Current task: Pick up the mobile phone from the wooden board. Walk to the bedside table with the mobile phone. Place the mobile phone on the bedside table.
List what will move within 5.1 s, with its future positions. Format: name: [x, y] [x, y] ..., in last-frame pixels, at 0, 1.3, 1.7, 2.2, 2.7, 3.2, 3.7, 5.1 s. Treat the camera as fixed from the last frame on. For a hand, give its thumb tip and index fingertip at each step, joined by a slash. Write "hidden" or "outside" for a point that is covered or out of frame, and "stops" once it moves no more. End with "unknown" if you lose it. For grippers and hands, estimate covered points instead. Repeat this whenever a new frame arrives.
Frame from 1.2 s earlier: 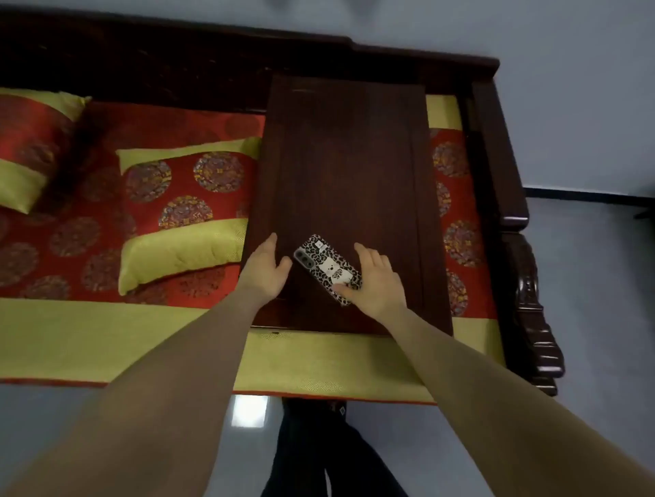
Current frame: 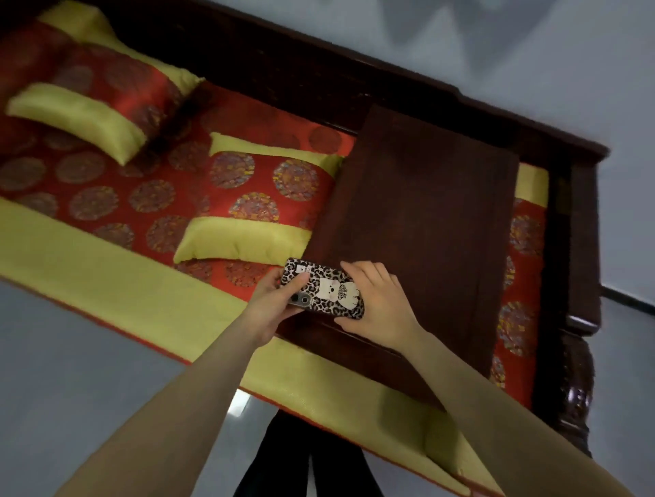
phone in leopard-print case: [322, 289] outside outside outside outside outside outside outside
left hand: [308, 275]/[302, 273] outside outside outside outside outside outside outside
right hand: [337, 321]/[342, 265] outside outside outside outside outside outside outside

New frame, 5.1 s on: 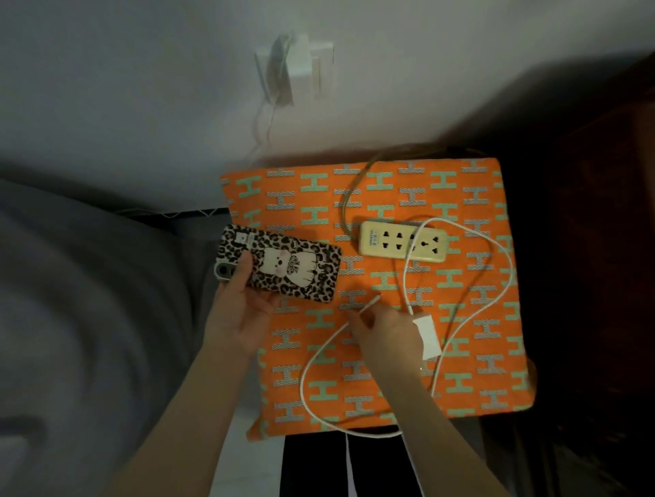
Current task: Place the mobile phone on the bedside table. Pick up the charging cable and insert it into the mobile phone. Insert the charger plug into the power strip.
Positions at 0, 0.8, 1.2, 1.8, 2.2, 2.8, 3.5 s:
phone in leopard-print case: [279, 264] [286, 265] [291, 267] [313, 276] [331, 282] [336, 298] [336, 298]
white charger with cable: [426, 336] [468, 329] [466, 330] [415, 334] [413, 328] [442, 231] [412, 231]
left hand: [250, 254]/[258, 244] [257, 253]/[274, 244] [260, 253]/[277, 246] [297, 252]/[296, 242] [337, 247]/[320, 251] [386, 255]/[393, 213] [378, 251]/[386, 221]
right hand: [350, 308]/[359, 323] [358, 292]/[361, 286] [359, 296]/[355, 290] [382, 336]/[394, 305] [391, 337]/[419, 300] [430, 229]/[462, 216] [399, 229]/[426, 227]

